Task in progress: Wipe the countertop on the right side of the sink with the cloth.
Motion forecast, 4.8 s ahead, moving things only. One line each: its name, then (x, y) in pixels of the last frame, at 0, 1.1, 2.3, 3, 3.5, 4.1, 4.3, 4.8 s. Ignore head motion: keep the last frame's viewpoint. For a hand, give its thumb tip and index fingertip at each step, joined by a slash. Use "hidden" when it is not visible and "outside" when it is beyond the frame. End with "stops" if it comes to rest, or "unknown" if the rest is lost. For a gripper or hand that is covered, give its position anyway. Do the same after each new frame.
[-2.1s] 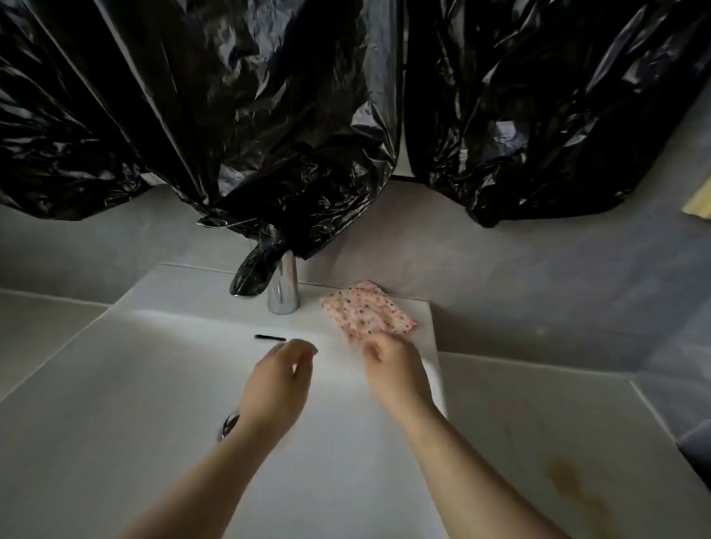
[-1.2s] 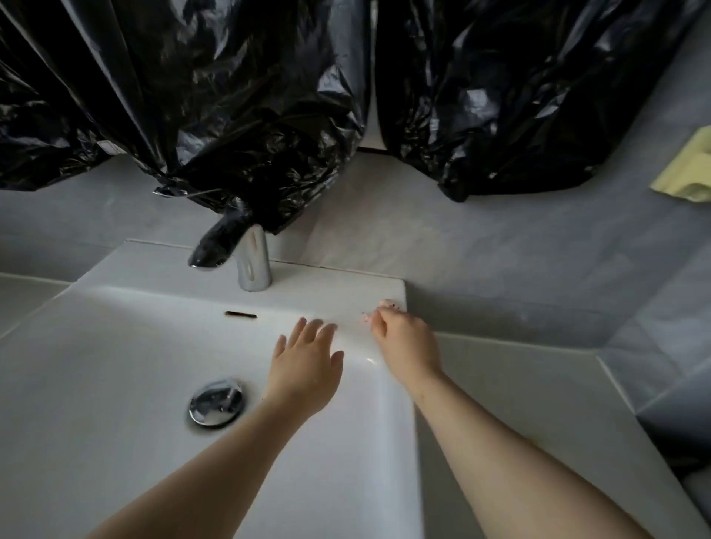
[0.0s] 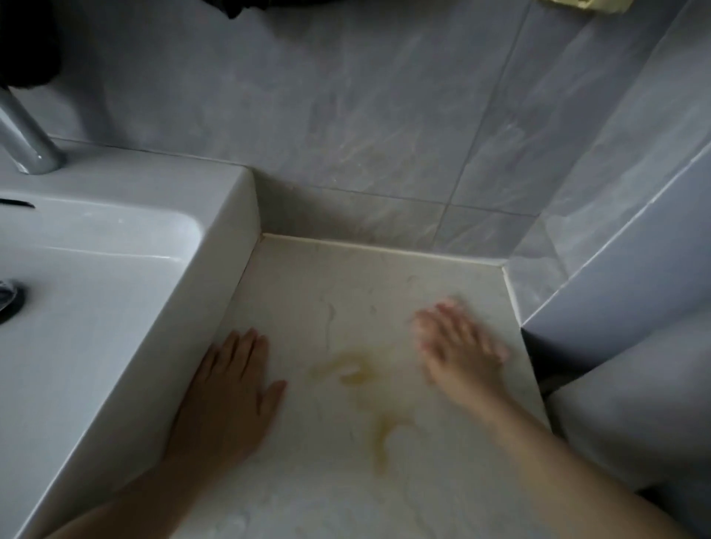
pink patterned cloth: (458, 330) (285, 253) (431, 271) (355, 279) (290, 250) (490, 294) (446, 335) (475, 336)
right hand: (423, 327)/(427, 308) (248, 262)/(254, 242) (400, 271)/(400, 250) (334, 281)/(335, 258) (261, 256)/(268, 235) (456, 292)/(461, 273) (417, 359)/(413, 334) (443, 354)/(439, 330)

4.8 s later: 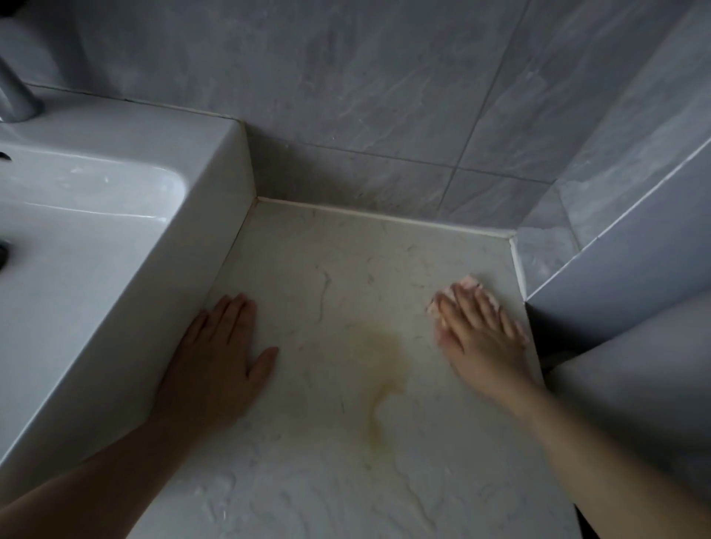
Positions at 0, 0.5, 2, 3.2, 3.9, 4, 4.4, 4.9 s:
pink patterned cloth: (473, 308) (466, 363) (405, 278) (416, 424) (463, 396) (440, 430) (480, 422) (370, 459)
left hand: (272, 336)/(240, 314) (267, 353)/(230, 334) (259, 384)/(228, 359) (254, 401)/(234, 342) (225, 500)/(215, 415) (227, 490)/(213, 416) (225, 483)/(211, 418) (222, 493)/(213, 412)
right hand: (439, 326)/(437, 301) (425, 388)/(426, 350) (353, 294)/(356, 266) (382, 454)/(375, 411) (424, 412)/(428, 377) (386, 473)/(389, 423) (415, 450)/(427, 402) (322, 506)/(329, 449)

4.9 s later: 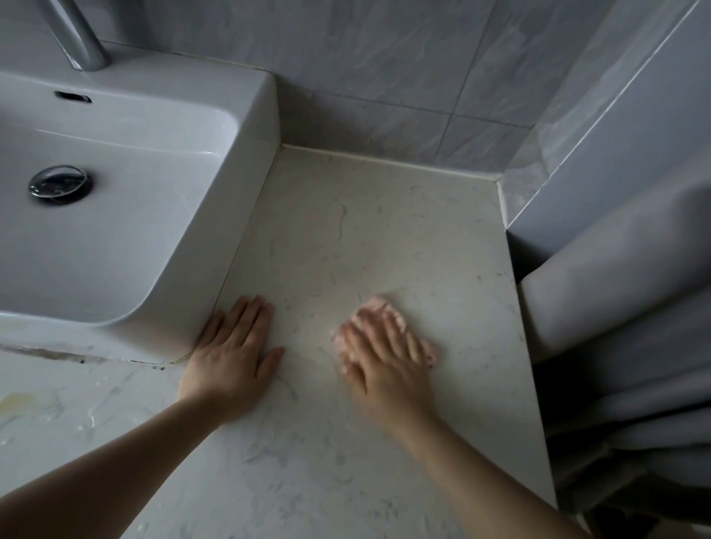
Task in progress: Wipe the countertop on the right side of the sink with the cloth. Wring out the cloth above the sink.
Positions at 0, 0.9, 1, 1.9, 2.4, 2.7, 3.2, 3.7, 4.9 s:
pink patterned cloth: (382, 329) (340, 254) (308, 235) (347, 345) (267, 362) (243, 377) (450, 414) (274, 391) (98, 249)
left hand: (278, 344)/(263, 299) (223, 405)/(239, 357) (223, 405)/(238, 359) (220, 403)/(235, 364) (143, 427)/(174, 386) (134, 428)/(161, 389) (145, 423)/(166, 391) (143, 420)/(166, 384) outside/(1, 339)
right hand: (348, 356)/(351, 325) (303, 257)/(315, 231) (274, 242)/(285, 219) (292, 372)/(310, 340) (256, 385)/(281, 363) (212, 388)/(244, 348) (434, 396)/(462, 371) (267, 403)/(290, 370) (88, 191)/(82, 205)

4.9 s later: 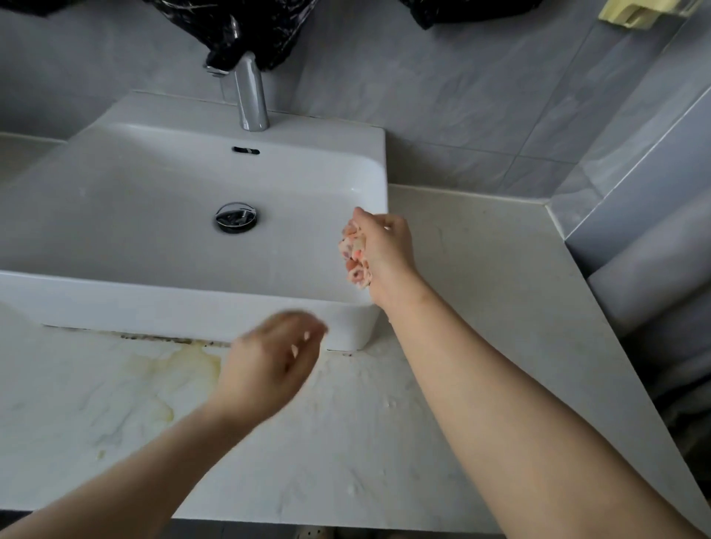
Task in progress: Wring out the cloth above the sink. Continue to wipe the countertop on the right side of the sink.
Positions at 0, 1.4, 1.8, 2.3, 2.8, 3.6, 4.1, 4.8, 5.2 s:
pink patterned cloth: (355, 255) hidden (370, 256) (493, 342) (452, 368) (602, 348) (570, 325) (431, 269) (424, 333)
left hand: (315, 318)/(326, 314) (317, 223)/(319, 226) (382, 220)/(384, 252) (483, 318)/(468, 315) (426, 362)/(427, 336) (414, 380)/(387, 357) (415, 380)/(387, 357) (405, 387)/(376, 362) (388, 376)/(380, 357)
right hand: (353, 214)/(351, 223) (329, 205)/(323, 221) (373, 218)/(380, 241) (494, 322)/(493, 330) (471, 370)/(454, 354) (551, 320)/(558, 308) (533, 303)/(531, 290) (405, 264)/(405, 241) (390, 353)/(377, 333)

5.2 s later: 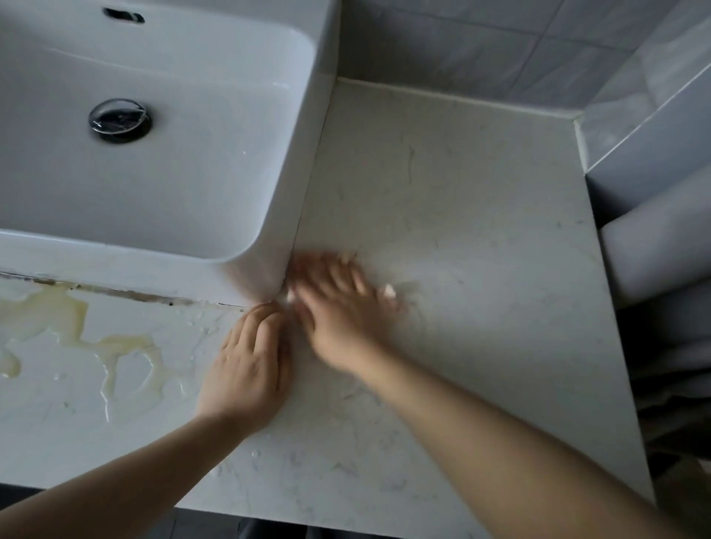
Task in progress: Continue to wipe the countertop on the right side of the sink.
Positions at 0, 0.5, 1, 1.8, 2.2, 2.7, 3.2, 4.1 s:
pink patterned cloth: (350, 289) (404, 393) (493, 464) (487, 399) (410, 356) (349, 340) (390, 368) (366, 419)
left hand: (285, 341)/(283, 316) (316, 358)/(304, 318) (330, 370)/(305, 306) (279, 421)/(275, 319) (215, 441)/(219, 315) (181, 448)/(198, 301) (165, 458)/(198, 302) (152, 478)/(203, 306)
right hand: (298, 312)/(292, 284) (360, 423)/(347, 388) (455, 468)/(444, 416) (412, 376)/(424, 341) (362, 329)/(380, 296) (309, 317)/(332, 289) (339, 355)/(363, 314) (309, 400)/(332, 355)

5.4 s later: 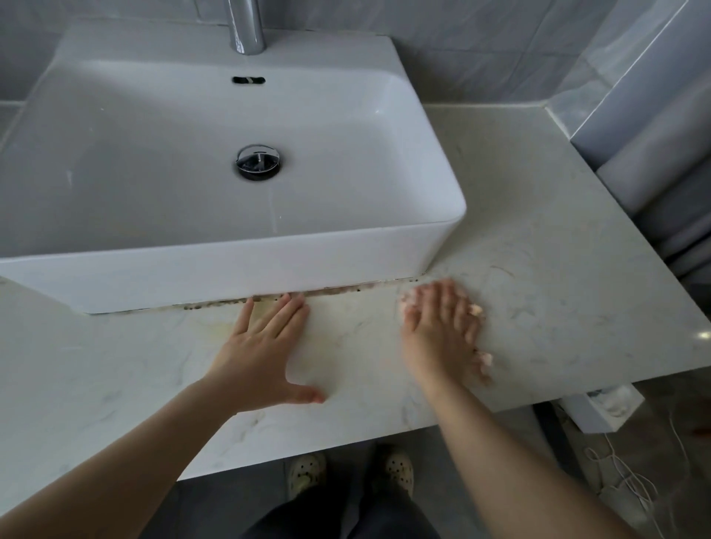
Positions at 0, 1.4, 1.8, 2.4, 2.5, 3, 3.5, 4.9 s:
pink patterned cloth: (448, 323) (432, 344) (341, 356) (415, 326) (433, 318) (470, 333) (470, 329) (252, 345)
left hand: (327, 395)/(306, 293) (293, 361)/(272, 320) (269, 347)/(263, 316) (261, 349)/(260, 317) (263, 348)/(260, 314) (262, 347)/(255, 316) (260, 349)/(254, 316) (149, 419)/(122, 345)
right hand: (400, 306)/(416, 282) (400, 332)/(405, 304) (314, 356)/(318, 322) (382, 310)/(395, 283) (405, 299)/(424, 277) (430, 318)/(439, 293) (438, 316)/(440, 285) (205, 322)/(252, 305)

